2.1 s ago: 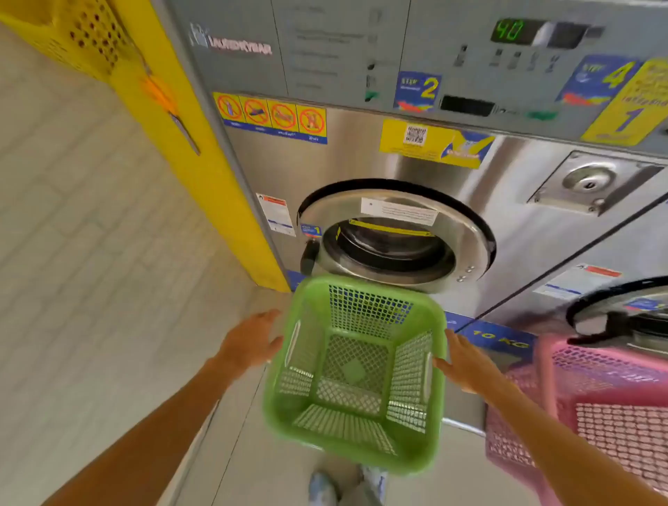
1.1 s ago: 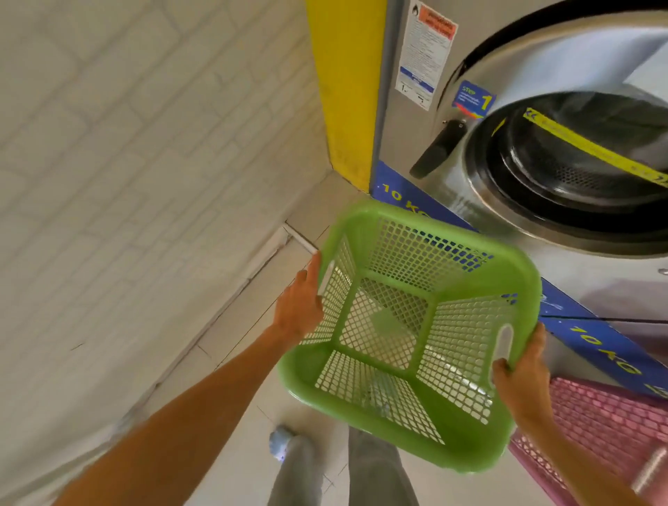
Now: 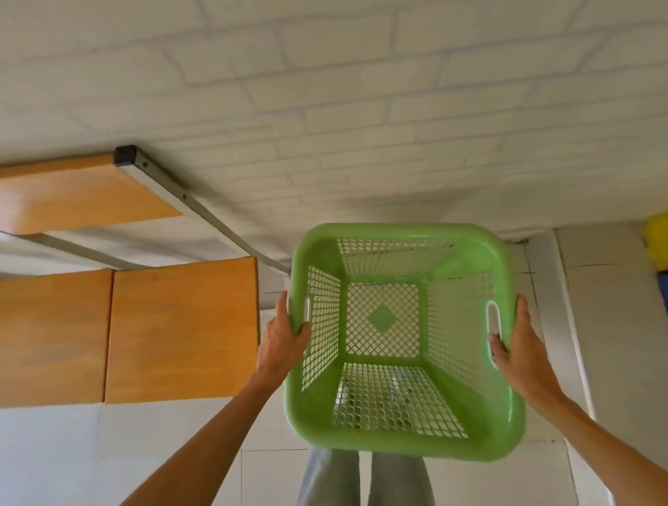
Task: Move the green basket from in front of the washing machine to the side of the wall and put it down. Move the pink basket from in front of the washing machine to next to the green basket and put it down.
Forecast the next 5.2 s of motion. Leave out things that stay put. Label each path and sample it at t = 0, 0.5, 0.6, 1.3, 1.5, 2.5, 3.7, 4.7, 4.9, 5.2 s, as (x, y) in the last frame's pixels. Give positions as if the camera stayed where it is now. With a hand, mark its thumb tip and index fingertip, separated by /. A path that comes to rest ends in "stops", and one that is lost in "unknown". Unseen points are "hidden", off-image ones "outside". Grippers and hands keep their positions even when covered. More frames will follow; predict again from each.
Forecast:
green plastic laundry basket: (402, 339) (368, 327) (367, 326) (357, 314) stops
left hand: (306, 323)/(284, 290) (286, 327)/(279, 304) (285, 329)/(281, 309) (279, 320)/(274, 304) (285, 319)/(277, 292) (307, 417)/(307, 326) outside outside outside outside
right hand: (490, 334)/(521, 293) (441, 321)/(450, 292) (437, 321)/(447, 300) (420, 303)/(429, 292) (420, 305)/(434, 279) outside unknown

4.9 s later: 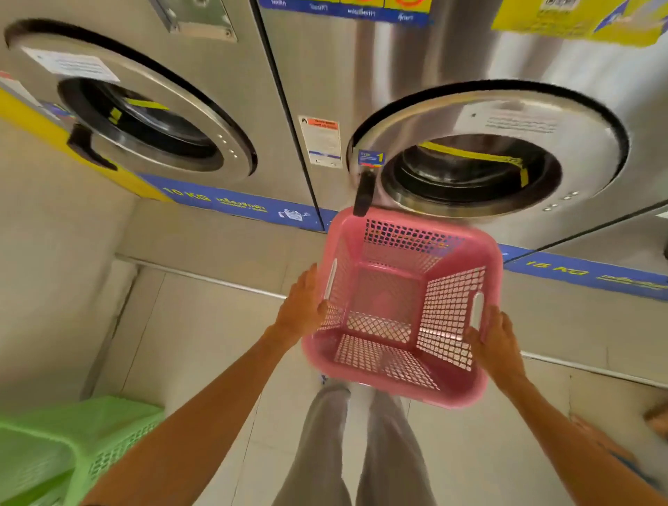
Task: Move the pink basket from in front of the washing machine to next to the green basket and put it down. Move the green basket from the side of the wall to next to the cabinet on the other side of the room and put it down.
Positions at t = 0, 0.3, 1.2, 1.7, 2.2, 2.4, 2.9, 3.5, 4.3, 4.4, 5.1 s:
green plastic laundry basket: (68, 451) (68, 451) (68, 451) (68, 451) (68, 451) (68, 451) (68, 451) (68, 451) (68, 451) (68, 451) (60, 473)
pink plastic laundry basket: (402, 306) (405, 305) (345, 351) (239, 391) (152, 398) (131, 375) (110, 332) (114, 324) (114, 311) stops
left hand: (324, 299)/(312, 264) (332, 286)/(327, 255) (262, 363)/(237, 339) (145, 475)/(94, 471) outside (25, 481)/outside (27, 410)/outside (60, 391)/(22, 402) (30, 434)/outside (22, 456)/outside outside
right hand: (471, 333)/(491, 308) (479, 327)/(495, 296) (410, 330)/(415, 297) (261, 337)/(254, 308) (155, 334)/(146, 312) (128, 312)/(119, 288) (96, 275)/(85, 266) (96, 276)/(85, 264) (53, 350)/(47, 329) (40, 373)/(31, 353) (29, 447)/outside

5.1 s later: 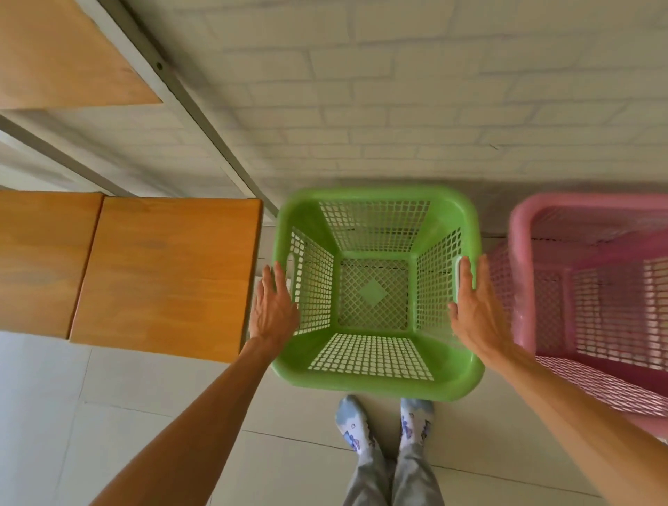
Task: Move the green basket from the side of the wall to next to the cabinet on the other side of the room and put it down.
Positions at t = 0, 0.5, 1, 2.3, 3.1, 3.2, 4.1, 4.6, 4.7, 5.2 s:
green plastic laundry basket: (376, 292) (379, 292) (373, 439) hidden outside outside outside outside outside outside
left hand: (293, 302)/(275, 263) (285, 285)/(266, 247) outside unknown
right hand: (453, 303)/(472, 257) (473, 294)/(489, 242) outside unknown

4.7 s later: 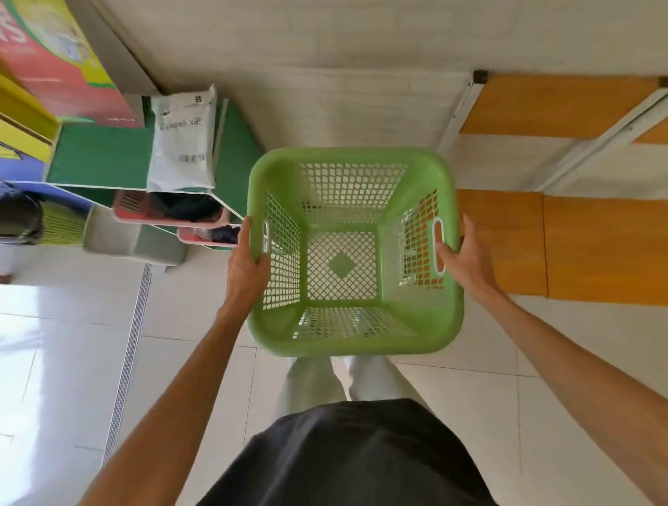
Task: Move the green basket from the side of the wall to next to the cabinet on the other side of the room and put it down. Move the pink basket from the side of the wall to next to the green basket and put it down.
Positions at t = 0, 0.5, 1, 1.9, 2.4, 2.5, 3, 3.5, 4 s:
green plastic laundry basket: (353, 254) (348, 233) (342, 227) (339, 229) (339, 229) (339, 229) (339, 229) (339, 229) hidden
left hand: (260, 255)/(248, 217) (286, 234)/(280, 206) (290, 229)/(287, 202) (297, 207)/(292, 184) (350, 209)/(347, 166) (380, 213)/(380, 166) outside/(665, 287) outside outside
right hand: (436, 241)/(458, 212) (405, 232)/(416, 227) (393, 243)/(396, 233) (369, 219)/(386, 205) (454, 259)/(483, 251) (487, 278)/(517, 272) outside outside outside

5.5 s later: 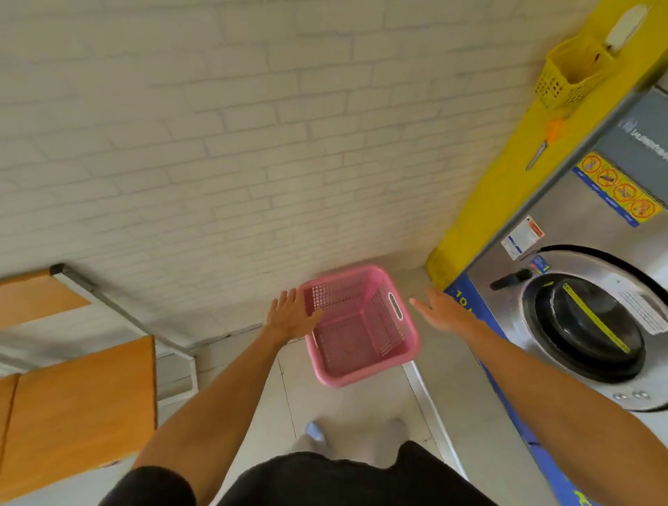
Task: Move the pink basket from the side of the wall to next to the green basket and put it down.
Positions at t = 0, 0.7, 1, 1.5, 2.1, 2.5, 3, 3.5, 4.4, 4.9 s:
pink plastic laundry basket: (358, 324) (358, 324) (358, 324) (356, 327) (353, 313) (301, 346) outside outside outside outside
left hand: (324, 309)/(302, 287) (337, 308)/(308, 303) (328, 326)/(305, 321) (312, 332)/(299, 327) (301, 314)/(283, 313) (218, 403)/(186, 408) outside unknown
right hand: (413, 299)/(427, 299) (402, 277)/(410, 268) (397, 294)/(406, 284) (395, 303)/(399, 295) (400, 268)/(404, 262) (334, 260)/(323, 251) (105, 446)/(106, 432) outside outside outside

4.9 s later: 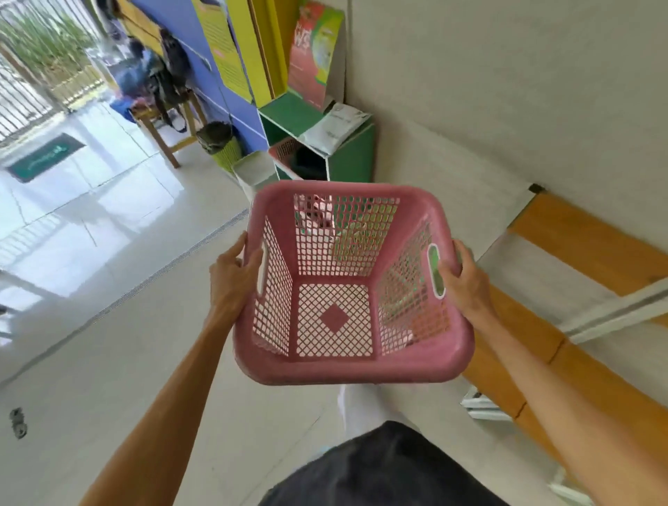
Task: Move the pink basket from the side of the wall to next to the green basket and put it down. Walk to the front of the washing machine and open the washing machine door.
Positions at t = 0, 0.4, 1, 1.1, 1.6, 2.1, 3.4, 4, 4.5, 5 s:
pink plastic laundry basket: (350, 286) (391, 213) (395, 185) (394, 182) (390, 204) (389, 242) (381, 240) stops
left hand: (259, 243)/(245, 225) (326, 178)/(325, 152) (356, 148)/(366, 129) (354, 148)/(367, 130) (351, 178)/(362, 161) (351, 219)/(359, 210) (370, 199)/(386, 184) (385, 241)/(408, 230) (427, 343)/(459, 338) outside
right hand: (440, 258)/(450, 237) (473, 214)/(489, 201) (448, 216)/(477, 200) (444, 214)/(472, 197) (432, 237)/(457, 229) (417, 275)/(436, 263) (421, 222)/(434, 232) (413, 296)/(432, 309) (441, 463)/(463, 486) outside

